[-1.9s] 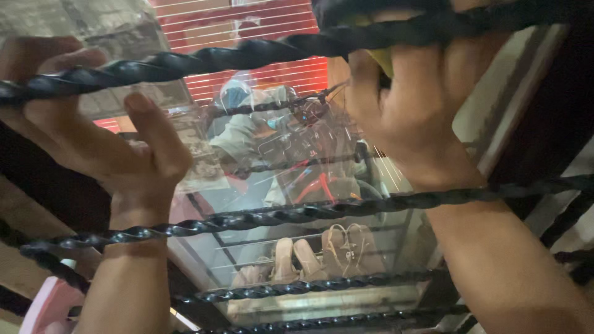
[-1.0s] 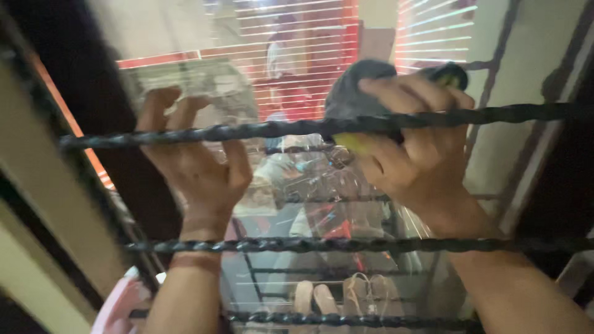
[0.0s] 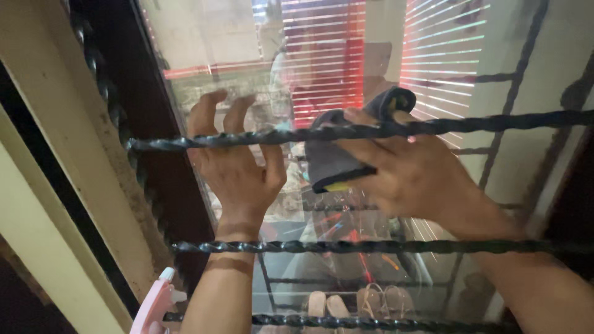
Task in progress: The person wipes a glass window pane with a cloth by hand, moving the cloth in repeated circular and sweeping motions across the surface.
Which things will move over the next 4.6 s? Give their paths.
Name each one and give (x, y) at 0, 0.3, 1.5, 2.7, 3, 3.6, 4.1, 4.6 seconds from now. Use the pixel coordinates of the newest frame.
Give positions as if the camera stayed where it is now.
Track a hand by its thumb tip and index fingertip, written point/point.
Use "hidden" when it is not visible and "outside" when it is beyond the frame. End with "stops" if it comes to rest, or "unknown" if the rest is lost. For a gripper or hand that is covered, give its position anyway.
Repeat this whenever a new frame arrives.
dark gray and yellow cloth: (348, 144) (525, 37) (462, 78) (542, 89) (351, 156) (330, 173) (386, 104) (506, 95)
left hand: (268, 133)/(248, 99) (266, 130)/(246, 105) (270, 138)/(252, 98) (268, 131)/(254, 94) (268, 131)/(253, 93) (264, 128)/(250, 88) (269, 130)/(252, 88) (270, 134)/(253, 94)
right hand: (366, 174)/(345, 161) (489, 95)/(507, 53) (426, 123)/(416, 112) (501, 88)/(522, 68) (354, 182)/(356, 157) (339, 198)/(327, 186) (374, 166)/(372, 147) (459, 123)/(469, 100)

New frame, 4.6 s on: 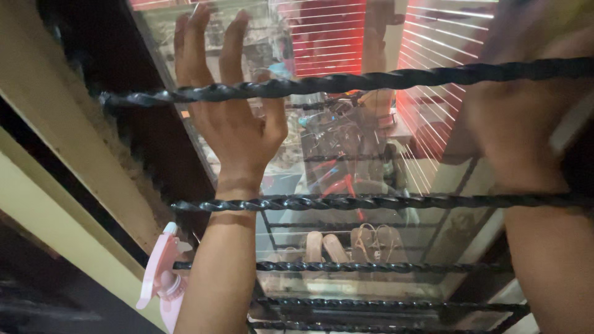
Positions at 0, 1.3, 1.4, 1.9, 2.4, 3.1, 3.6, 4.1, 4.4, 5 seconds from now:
dark gray and yellow cloth: (548, 19) (463, 24) (355, 101) (464, 21) outside (420, 16) outside (564, 16) (313, 133) (498, 16)
left hand: (264, 75)/(241, 23) (270, 69)/(248, 15) (270, 69)/(248, 13) (265, 69)/(246, 20) (262, 67)/(239, 19) (257, 65)/(235, 11) (261, 62)/(239, 14) (267, 66)/(242, 18) (261, 65)/(240, 17) (259, 65)/(235, 13)
right hand: (484, 57)/(500, 27) (409, 100)/(412, 85) (365, 133)/(363, 115) (401, 97)/(403, 81) (410, 55)/(437, 26) (384, 87)/(371, 84) (444, 57)/(453, 40) (477, 66)/(488, 47) (328, 164)/(321, 151) (454, 38)/(465, 11)

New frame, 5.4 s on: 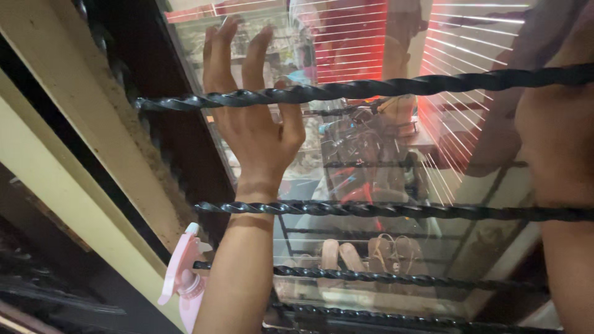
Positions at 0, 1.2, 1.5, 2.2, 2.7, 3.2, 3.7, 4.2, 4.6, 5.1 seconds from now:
dark gray and yellow cloth: hidden (534, 9) (476, 35) (562, 26) (556, 29) (533, 34) (512, 44) (458, 48) (375, 111) (377, 114)
left hand: (281, 78)/(266, 33) (273, 82)/(261, 37) (278, 84)/(265, 43) (293, 85)/(265, 41) (292, 83)/(262, 40) (289, 79)/(264, 35) (291, 81)/(271, 41) (291, 86)/(271, 46) (293, 86)/(271, 45) (296, 78)/(274, 38)
right hand: (434, 52)/(441, 24) (451, 32)/outside (468, 82)/(484, 42) (502, 60)/(530, 23) (513, 50)/(522, 17) (466, 96)/(474, 94) (443, 82)/(449, 76) (453, 93)/(453, 76) (396, 128)/(391, 102) (377, 136)/(377, 108)

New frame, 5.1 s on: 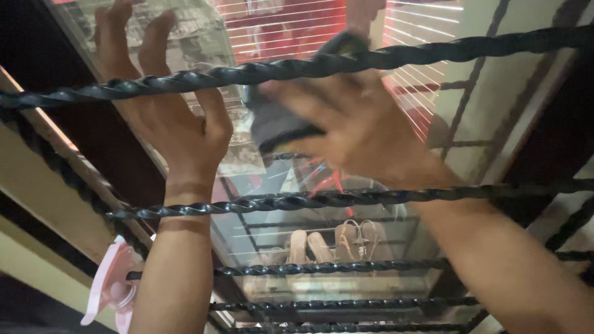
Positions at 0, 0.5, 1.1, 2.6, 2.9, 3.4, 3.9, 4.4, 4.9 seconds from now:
dark gray and yellow cloth: (297, 102) (361, 26) (359, 23) (348, 44) (497, 14) (381, 25) (334, 53) (330, 64) (337, 55)
right hand: (301, 125)/(296, 95) (354, 71)/(343, 65) (358, 78)/(364, 64) (348, 83)/(345, 80) (461, 58)/(459, 9) (393, 63)/(388, 53) (325, 88)/(313, 85) (338, 68)/(326, 62) (311, 70)/(298, 64)

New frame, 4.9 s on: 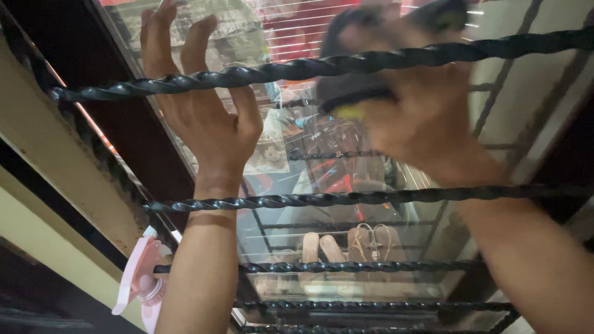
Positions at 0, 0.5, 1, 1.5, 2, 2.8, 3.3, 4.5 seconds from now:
dark gray and yellow cloth: (371, 54) (396, 36) (466, 26) (501, 20) (471, 22) (407, 29) (385, 37) (433, 24)
right hand: (344, 68)/(332, 62) (372, 60)/(363, 51) (369, 63)/(360, 54) (363, 66)/(354, 55) (424, 75)/(420, 63) (406, 79)/(394, 60) (407, 77)/(398, 57) (444, 74)/(443, 55)

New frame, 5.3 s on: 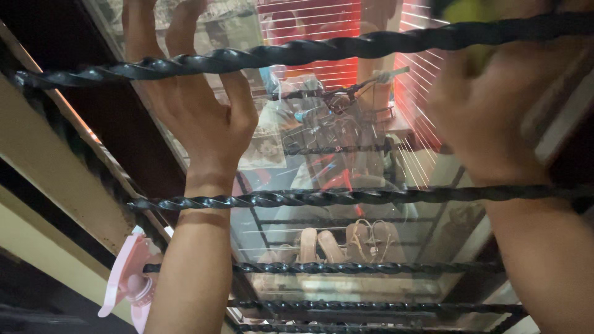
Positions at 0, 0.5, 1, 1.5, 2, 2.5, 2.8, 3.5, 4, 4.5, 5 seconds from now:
dark gray and yellow cloth: (469, 13) (537, 4) (535, 4) (468, 13) (409, 27) (401, 35) (575, 2) (506, 8) (529, 9) (435, 20) (384, 38)
left hand: (229, 51)/(198, 1) (230, 48)/(200, 1) (234, 52)/(205, 7) (235, 50)/(205, 6) (234, 54)/(205, 9) (236, 54)/(206, 7) (234, 52)/(206, 5) (237, 51)/(209, 7) (238, 52)/(213, 11) (235, 50)/(207, 3) (235, 50)/(207, 2)
right hand: (446, 59)/(447, 63) (497, 59)/(492, 37) (497, 66)/(487, 40) (471, 66)/(455, 52) (438, 62)/(424, 55) (431, 69)/(419, 56) (440, 62)/(430, 45) (382, 69)/(371, 52) (499, 44)/(511, 5) (441, 66)/(434, 59) (408, 74)/(388, 66)

